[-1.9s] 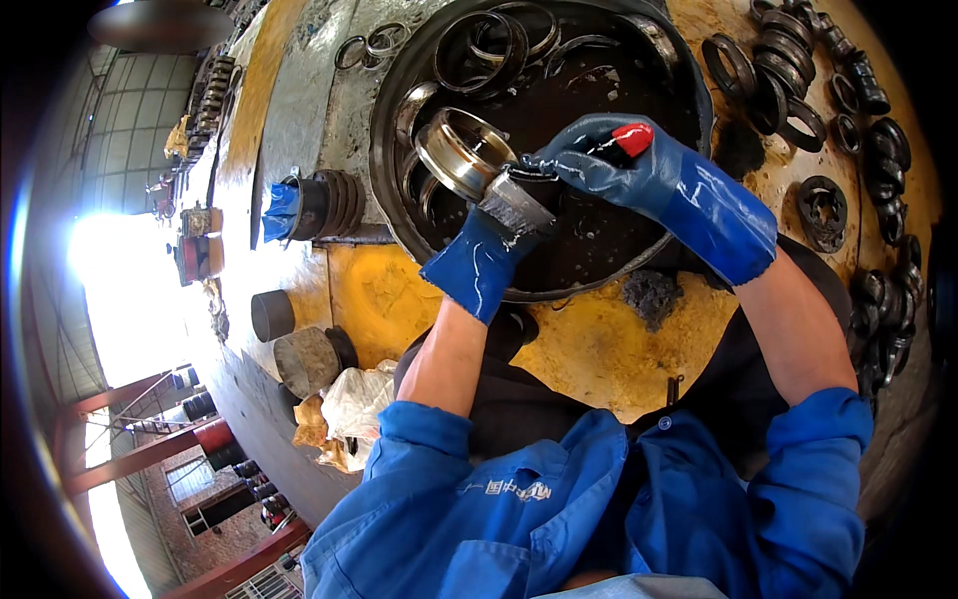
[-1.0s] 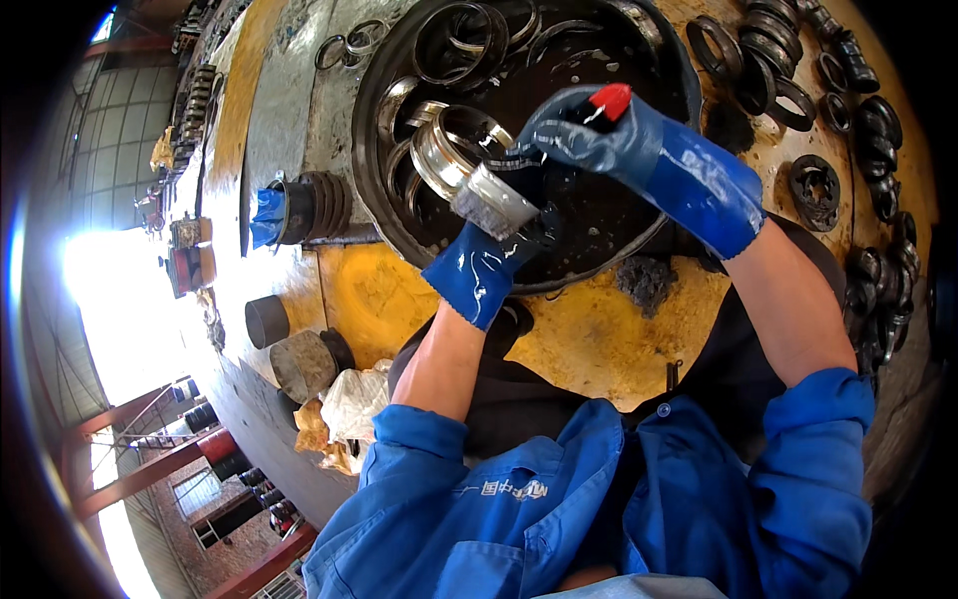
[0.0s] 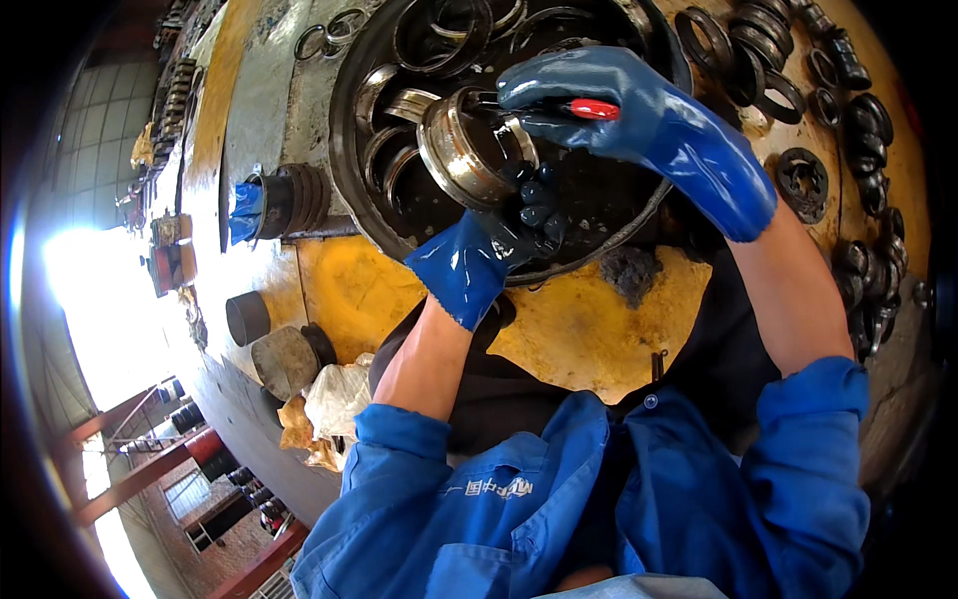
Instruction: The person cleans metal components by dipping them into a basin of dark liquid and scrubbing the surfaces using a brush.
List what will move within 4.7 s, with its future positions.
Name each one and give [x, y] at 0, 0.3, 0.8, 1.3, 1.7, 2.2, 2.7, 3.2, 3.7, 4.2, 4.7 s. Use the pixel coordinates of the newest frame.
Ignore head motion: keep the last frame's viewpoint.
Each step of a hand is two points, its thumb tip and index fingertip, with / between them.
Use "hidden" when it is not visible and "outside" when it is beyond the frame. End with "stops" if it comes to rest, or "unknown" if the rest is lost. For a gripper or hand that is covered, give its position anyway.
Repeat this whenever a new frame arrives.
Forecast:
shiny steel bearing ring: [476, 148] [486, 147] [494, 138] [487, 142] [469, 142] [478, 159] [523, 173] [524, 174] [515, 187] [511, 178] [518, 177]
paintbrush with red-tipped handle: [536, 114] [526, 116] [595, 52] [575, 55] [586, 105] [557, 132] [560, 122] [549, 131] [532, 126] [529, 206] [527, 202]
left hand: [514, 166]/[521, 173] [519, 173]/[528, 176] [488, 162]/[498, 151] [480, 155]/[475, 133] [459, 158]/[448, 130] [473, 155]/[467, 124] [497, 187]/[493, 159] [530, 182]/[508, 146] [512, 159]/[518, 151] [441, 172]/[437, 153] [465, 165]/[471, 148]
right hand: [534, 124]/[515, 96] [517, 122]/[521, 101] [584, 22]/[574, 27] [590, 28]/[575, 26] [592, 99]/[574, 95] [561, 131]/[540, 127] [552, 124]/[553, 119] [539, 135]/[548, 132] [523, 125]/[525, 123] [536, 221]/[525, 212] [535, 215]/[525, 204]

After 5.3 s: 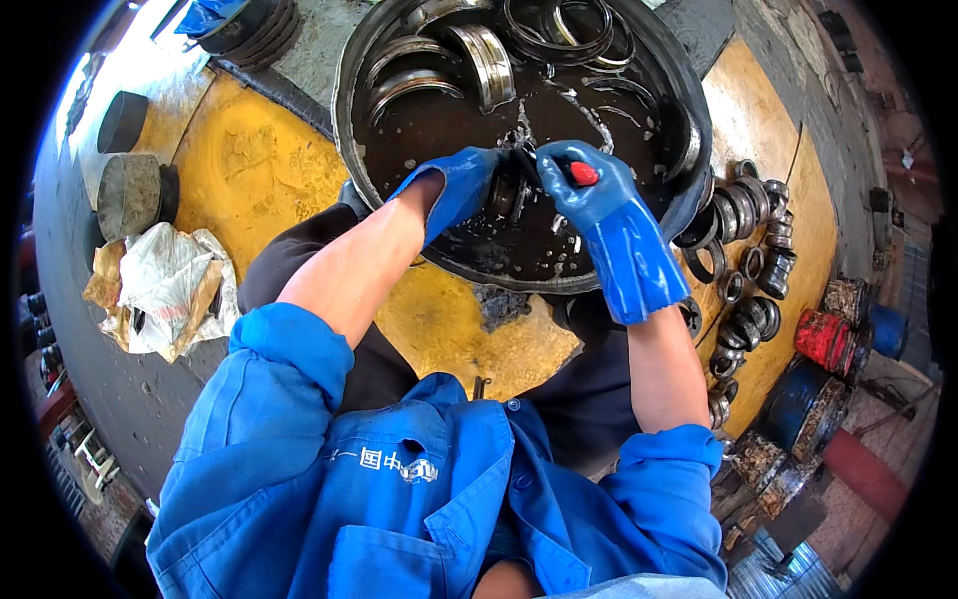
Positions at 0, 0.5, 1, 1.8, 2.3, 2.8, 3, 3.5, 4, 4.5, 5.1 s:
shiny steel bearing ring: [507, 186] [510, 174] [513, 162] [510, 165] [513, 170] [511, 166] [505, 154] [515, 150] [531, 161] [508, 156] [536, 129]
paintbrush with red-tipped handle: [546, 165] [551, 178] [537, 206] [528, 237] [571, 158] [541, 228] [527, 218] [554, 142] [558, 209] [548, 189] [659, 139]
left hand: [487, 140]/[510, 147] [494, 131]/[516, 139] [494, 126]/[518, 138] [496, 123]/[526, 131] [511, 138]/[529, 150] [495, 124]/[517, 132] [493, 121]/[515, 126] [502, 117]/[523, 115] [505, 120]/[528, 123] [486, 123]/[516, 130] [493, 99]/[518, 107]
right hand: [546, 165]/[546, 153] [552, 179]/[552, 169] [538, 225]/[532, 209] [541, 248]/[535, 232] [572, 180]/[571, 160] [547, 240]/[542, 225] [541, 238]/[533, 221] [552, 149]/[554, 135] [545, 207]/[549, 202] [548, 185]/[547, 175] [655, 155]/[648, 147]

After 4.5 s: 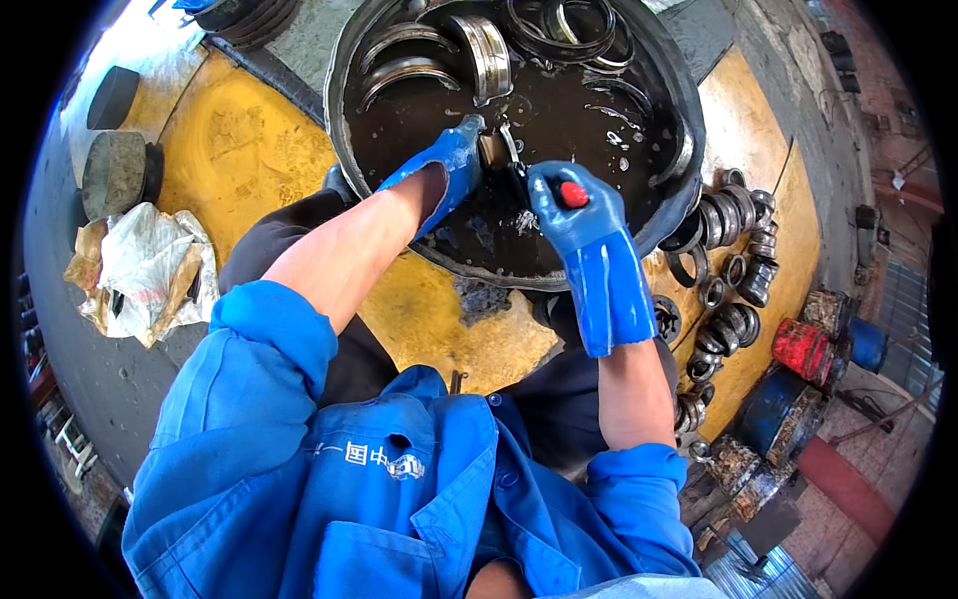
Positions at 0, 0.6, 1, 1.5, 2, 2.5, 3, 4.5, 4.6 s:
shiny steel bearing ring: [498, 150] [531, 124] [548, 129] [546, 154] [556, 163] [558, 162] [556, 181] [560, 112] [562, 114]
paintbrush with red-tipped handle: [539, 186] [654, 143] [640, 159] [622, 168] [620, 169] [613, 165] [596, 161] [549, 183] [555, 182]
left hand: [479, 115]/[508, 125] [489, 91]/[514, 101] [504, 103]/[518, 109] [515, 115]/[537, 126] [536, 136]/[543, 131] [545, 141]/[547, 128] [548, 156]/[551, 147] [563, 105]/[556, 76] [564, 104]/[558, 75]
right hand: [539, 182]/[539, 171] [649, 159]/[643, 150] [639, 145]/[629, 140] [634, 142]/[622, 139] [636, 147]/[622, 147] [619, 152]/[615, 144] [583, 139]/[589, 141] [550, 154]/[546, 169] [551, 155]/[548, 169]

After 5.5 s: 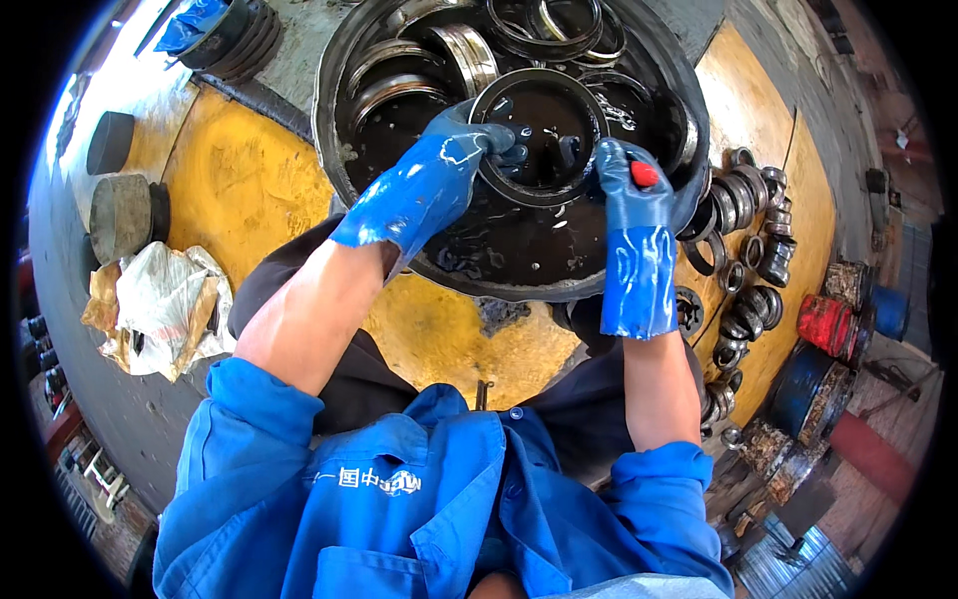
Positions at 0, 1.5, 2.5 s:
shiny steel bearing ring: [537, 136] [545, 156] [523, 146]
left hand: [514, 134]/[516, 112] [529, 170]/[531, 172] [547, 196]/[574, 205]

